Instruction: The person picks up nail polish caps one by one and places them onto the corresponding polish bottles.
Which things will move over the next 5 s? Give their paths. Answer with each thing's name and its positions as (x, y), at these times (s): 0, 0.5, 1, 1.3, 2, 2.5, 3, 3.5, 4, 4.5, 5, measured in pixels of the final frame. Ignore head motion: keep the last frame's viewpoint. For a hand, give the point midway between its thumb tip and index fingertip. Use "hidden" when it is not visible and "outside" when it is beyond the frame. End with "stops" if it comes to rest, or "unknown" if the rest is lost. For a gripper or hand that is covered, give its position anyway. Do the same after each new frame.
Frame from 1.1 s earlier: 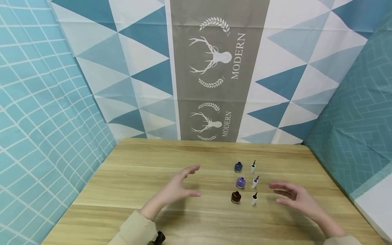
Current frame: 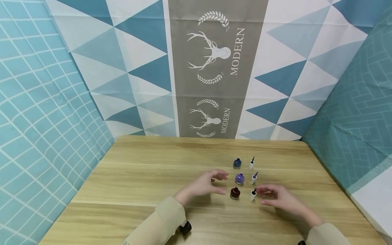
dark red nail polish bottle: (235, 193) (235, 193) (235, 193) (235, 193) (233, 193) (228, 193) (224, 193) (220, 192) (210, 182) (205, 174) (208, 171)
white cap with dark red brush: (253, 195) (253, 195) (253, 195) (253, 195) (253, 196) (255, 196) (256, 192) (259, 181) (256, 172) (254, 163) (249, 156)
left hand: (225, 184) (230, 192) (234, 196) (234, 197) (231, 197) (226, 197) (223, 198) (219, 197) (208, 186) (203, 178) (206, 175)
right hand: (256, 197) (251, 197) (248, 198) (248, 198) (249, 201) (250, 200) (253, 195) (255, 187) (251, 177) (249, 168) (246, 158)

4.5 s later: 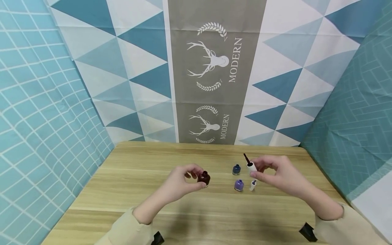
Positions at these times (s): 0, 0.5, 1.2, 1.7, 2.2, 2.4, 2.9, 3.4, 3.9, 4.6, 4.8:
dark red nail polish bottle: (204, 178) (207, 176) (212, 178) (214, 177) (216, 178) (216, 178) (218, 180) (219, 180) (220, 180) stops
white cap with dark red brush: (252, 167) (247, 160) (242, 158) (239, 158) (238, 160) (238, 160) (235, 163) (235, 165) (234, 167) (231, 170) (231, 170)
left hand: (202, 182) (205, 179) (211, 180) (214, 180) (215, 181) (216, 181) (217, 182) (218, 182) (219, 183) (221, 183) (222, 183)
right hand: (247, 172) (244, 163) (238, 159) (234, 160) (233, 162) (233, 162) (231, 166) (230, 168) (228, 171) (226, 174) (225, 174)

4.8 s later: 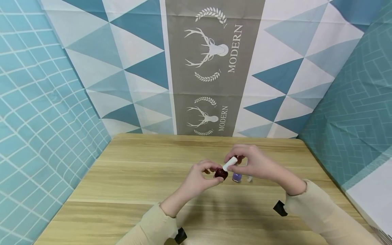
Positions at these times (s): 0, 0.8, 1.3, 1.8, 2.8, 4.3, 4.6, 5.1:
white cap with dark red brush: (230, 163) (224, 162) (222, 161) (222, 160) stops
right hand: (224, 168) (218, 167) (216, 165) (215, 164) (215, 159) (216, 162) (214, 159) (214, 157)

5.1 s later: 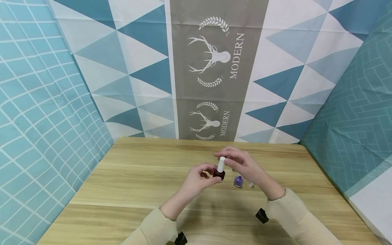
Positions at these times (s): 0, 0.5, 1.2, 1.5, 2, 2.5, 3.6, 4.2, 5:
right hand: (216, 160) (217, 163) (219, 166) (220, 166) (217, 161) (218, 163) (219, 167) (219, 167) (218, 164)

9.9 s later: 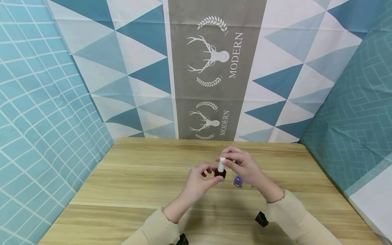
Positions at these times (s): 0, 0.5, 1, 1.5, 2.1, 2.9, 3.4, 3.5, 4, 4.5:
dark red nail polish bottle: (220, 174) (220, 174) (211, 166) (195, 155) (182, 149) (177, 148) (177, 150) (177, 151) (180, 156) (180, 157)
white cap with dark red brush: (221, 164) (221, 164) (212, 155) (195, 146) (181, 143) (176, 142) (176, 144) (178, 145) (180, 149) (180, 151)
left hand: (219, 176) (218, 174) (209, 166) (193, 155) (179, 150) (173, 149) (174, 151) (175, 152) (177, 157) (177, 159)
right hand: (217, 163) (217, 161) (228, 150) (247, 146) (259, 155) (260, 171) (257, 178) (255, 179) (251, 181) (248, 182)

